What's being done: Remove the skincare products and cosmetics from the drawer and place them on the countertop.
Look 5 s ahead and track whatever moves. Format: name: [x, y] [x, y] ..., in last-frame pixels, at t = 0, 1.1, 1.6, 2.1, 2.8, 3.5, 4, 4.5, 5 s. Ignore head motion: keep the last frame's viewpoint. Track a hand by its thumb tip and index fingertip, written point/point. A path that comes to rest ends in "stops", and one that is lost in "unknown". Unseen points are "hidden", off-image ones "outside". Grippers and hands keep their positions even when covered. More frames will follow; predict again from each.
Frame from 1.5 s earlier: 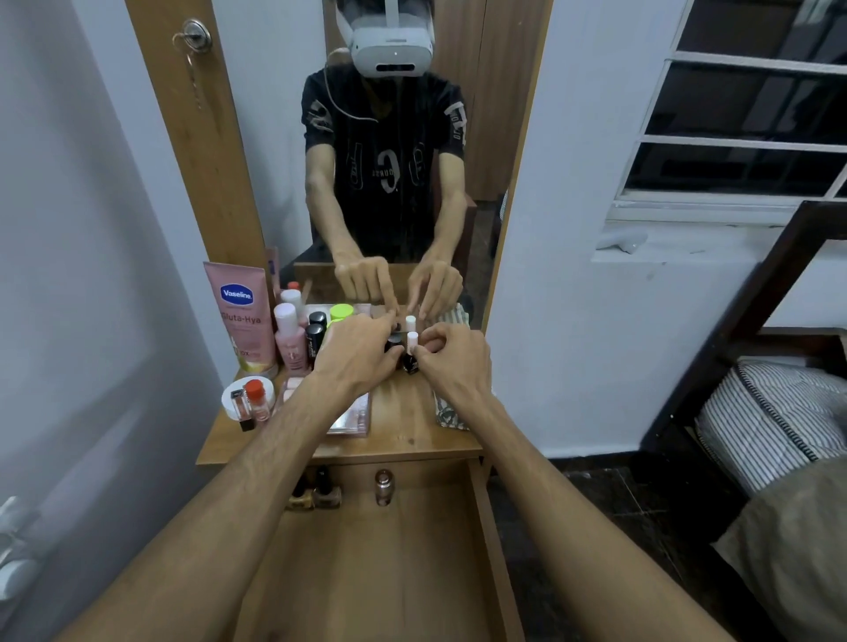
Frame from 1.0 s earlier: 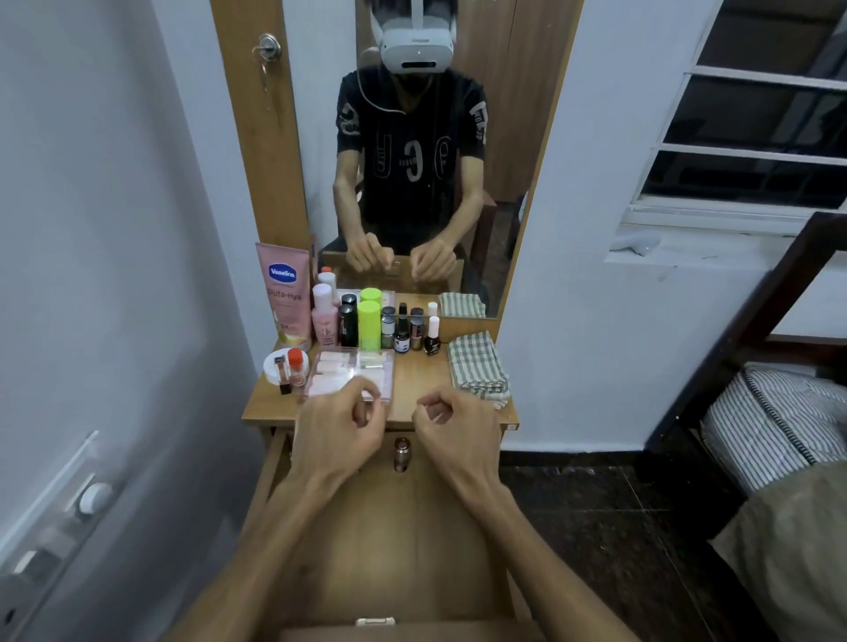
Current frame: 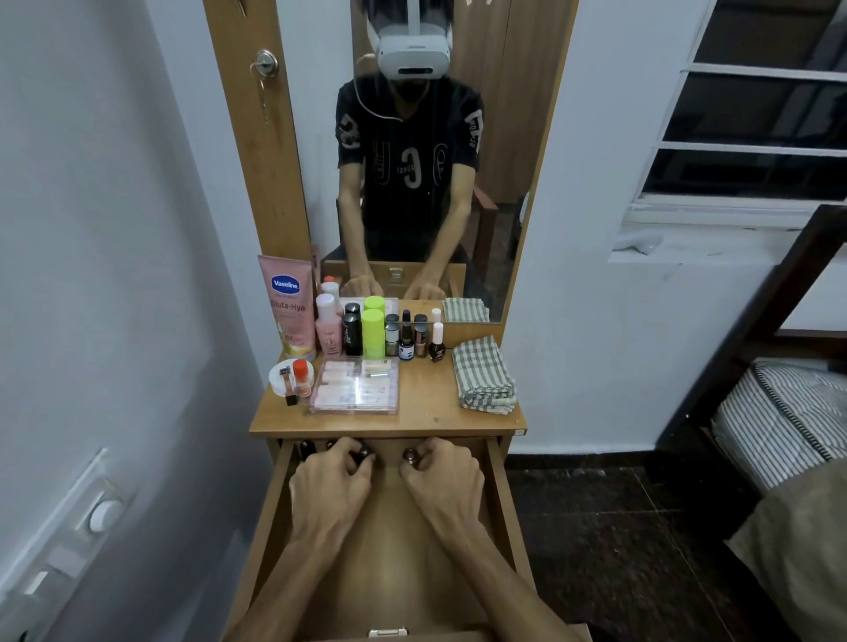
green nail polish with black cap: [306, 450] hidden hidden hidden [307, 455] [380, 428] [417, 365] stops
orange nail polish with black cap: [331, 445] [331, 445] hidden hidden [328, 454] [398, 432] [436, 366] stops
beige nail polish with black cap: [360, 457] [417, 352] stops
small rose-gold bottle: [410, 458] [444, 350] [445, 350] [440, 356] [440, 356] [440, 356] hidden hidden hidden
left hand: [375, 455]/[366, 448] [424, 334]/[416, 328] [424, 338]/[410, 324] [334, 445]/[331, 452] [310, 444]/[310, 444] [384, 404]/[374, 402] [423, 343]/[416, 342] [424, 343]/[412, 339] [421, 396]/[421, 404]
right hand: [401, 454]/[412, 455] [441, 343]/[444, 350] [444, 345]/[452, 338] [372, 440]/[370, 437] [327, 444]/[329, 451] [397, 403]/[401, 398] [433, 348]/[433, 347] [430, 347]/[438, 337] [451, 385]/[478, 370]

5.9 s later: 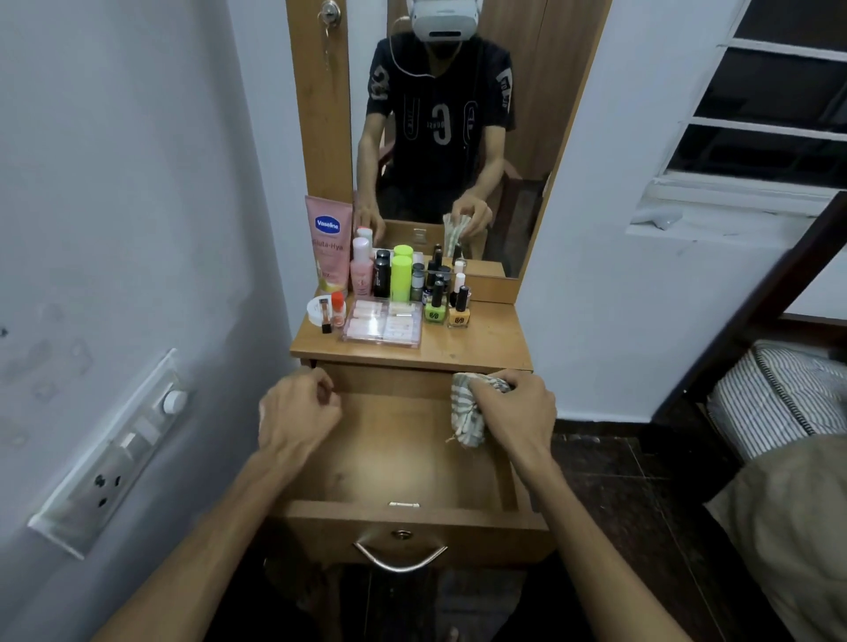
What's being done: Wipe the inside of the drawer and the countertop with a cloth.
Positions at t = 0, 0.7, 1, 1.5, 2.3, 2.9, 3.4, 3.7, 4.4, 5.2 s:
green and white checked cloth: [470, 406] [405, 449] [329, 429] [339, 508] [401, 425] [411, 490] [311, 490] [277, 387] [228, 540] outside
left hand: [333, 395]/[333, 390] [307, 422]/[322, 407] [311, 422]/[323, 407] [310, 429]/[325, 418] [315, 426]/[327, 419] [312, 422]/[327, 414] [310, 417]/[326, 409] [283, 396]/[300, 390] [270, 430]/[283, 434] [339, 452]/[351, 461]
right hand: [477, 377]/[479, 393] [413, 430]/[422, 421] [340, 434]/[335, 409] [360, 490]/[335, 510] [440, 419]/[436, 402] [441, 480]/[445, 481] [363, 468]/[342, 470] [335, 394]/[326, 366] [288, 477]/[261, 496] [368, 537]/[353, 547]

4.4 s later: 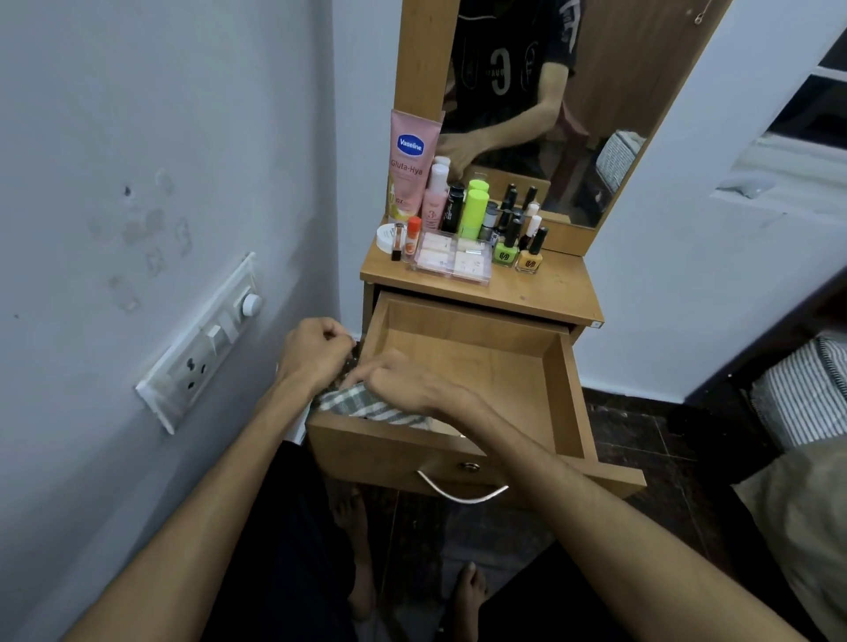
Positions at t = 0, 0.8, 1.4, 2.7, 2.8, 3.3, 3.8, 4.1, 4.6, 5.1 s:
green and white checked cloth: [368, 405] [436, 445] [591, 468] [456, 322] [486, 327] [554, 347] [609, 446] [693, 417] [508, 389] [430, 380]
left hand: [343, 343]/[356, 349] [411, 372]/[423, 382] [439, 402]/[444, 409] [411, 392]/[409, 388] [413, 394]/[411, 391] [414, 398]/[413, 397] [411, 392]/[410, 395] [413, 389]/[413, 394] [400, 364]/[410, 371] [394, 356]/[402, 355]
right hand: [368, 385]/[340, 401] [451, 447]/[437, 454] [604, 472]/[592, 480] [476, 338]/[477, 327] [511, 350]/[513, 338] [575, 338]/[563, 331] [640, 441]/[609, 457] [678, 367]/[684, 379] [520, 366]/[519, 361] [404, 364]/[403, 369]

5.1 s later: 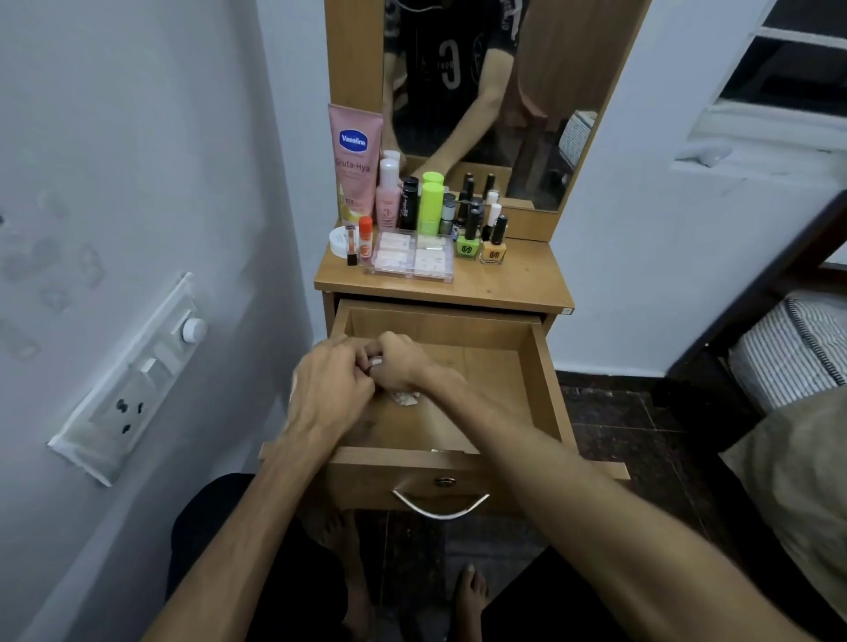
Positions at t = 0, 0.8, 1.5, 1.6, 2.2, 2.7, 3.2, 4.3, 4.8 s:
green and white checked cloth: [400, 389] [485, 388] [385, 434] [406, 418] [458, 348] [383, 317] [347, 423] [504, 416] [407, 342]
left hand: [357, 369]/[365, 367] [369, 390]/[381, 394] [350, 369]/[367, 369] [347, 362]/[364, 360] [348, 366]/[362, 362] [348, 367]/[357, 360] [322, 354]/[336, 343] [379, 394]/[395, 393] [377, 389]/[388, 394]
right hand: [371, 375]/[370, 380] [495, 389]/[500, 381] [388, 431]/[387, 440] [416, 407]/[393, 410] [450, 342]/[466, 341] [375, 340]/[378, 326] [377, 433]/[360, 439] [500, 395]/[490, 394] [430, 353]/[424, 350]

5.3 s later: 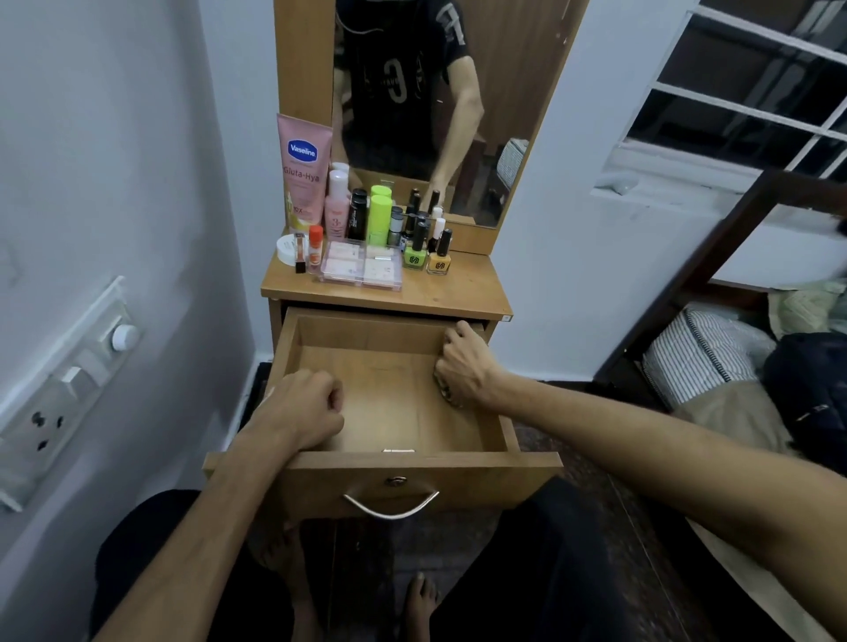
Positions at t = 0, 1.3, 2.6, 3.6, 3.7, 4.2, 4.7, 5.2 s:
green and white checked cloth: [446, 385] [410, 429] [295, 534] [537, 532] [505, 542] [288, 539] [419, 551] [373, 505]
left hand: [331, 412]/[340, 414] [256, 387]/[283, 391] [292, 425]/[312, 433] [305, 425]/[300, 444] [304, 424]/[300, 444] [306, 424]/[308, 438] stops
right hand: [449, 380]/[468, 371] [411, 421]/[427, 449] [312, 553]/[288, 513] [514, 528]/[532, 509] [493, 537]/[508, 517] [284, 536]/[297, 503] [427, 545]/[430, 533] [366, 521]/[370, 482]

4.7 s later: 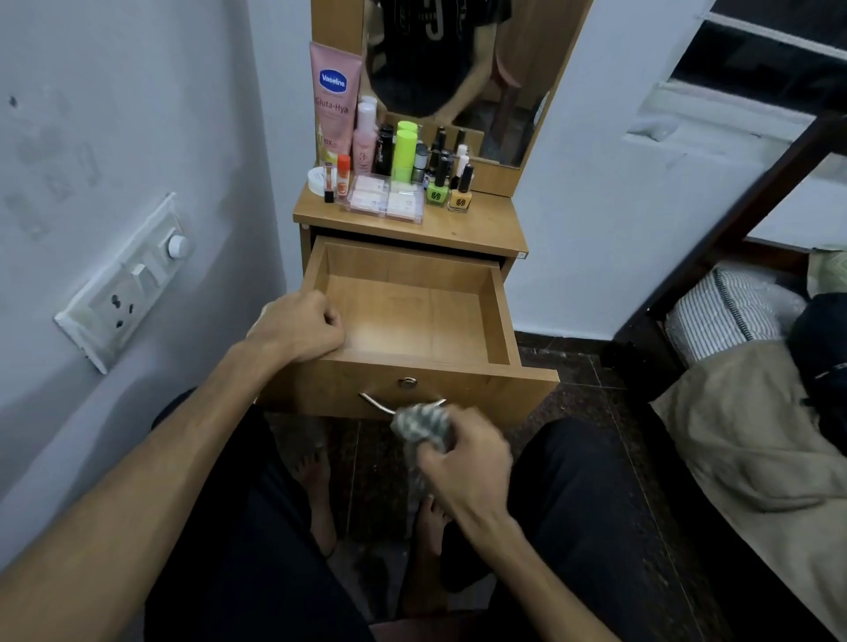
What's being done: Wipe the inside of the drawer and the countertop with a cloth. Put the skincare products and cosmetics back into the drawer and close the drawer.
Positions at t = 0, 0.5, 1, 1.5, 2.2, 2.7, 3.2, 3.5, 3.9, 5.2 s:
green and white checked cloth: [422, 429] [383, 386] [364, 466] [494, 315] [514, 208] [491, 212] [495, 210] stops
green nail polish with black cap: [438, 188] [438, 188] [438, 188] [438, 188] [438, 188] [438, 188] [438, 188] [438, 188] [445, 186] [459, 283]
orange nail polish with black cap: [459, 195] [459, 195] [459, 195] [459, 195] [459, 195] [459, 195] [459, 195] [459, 195] [462, 194] [478, 279]
left hand: [335, 333]/[330, 345] [335, 333]/[333, 343] [336, 336]/[333, 349] [354, 331]/[362, 339] [376, 306]/[387, 314] [413, 275]/[424, 279] [405, 253]/[409, 257] [405, 253]/[410, 251] [451, 161]/[442, 149] [468, 267]/[466, 259]
right hand: [431, 438]/[435, 429] [380, 412]/[384, 380] [383, 471]/[380, 450] [505, 313]/[509, 323] [532, 201]/[533, 195] [511, 190]/[526, 180] [500, 213]/[504, 202] [509, 195]/[512, 184] [463, 167]/[470, 159] [481, 266]/[484, 264]

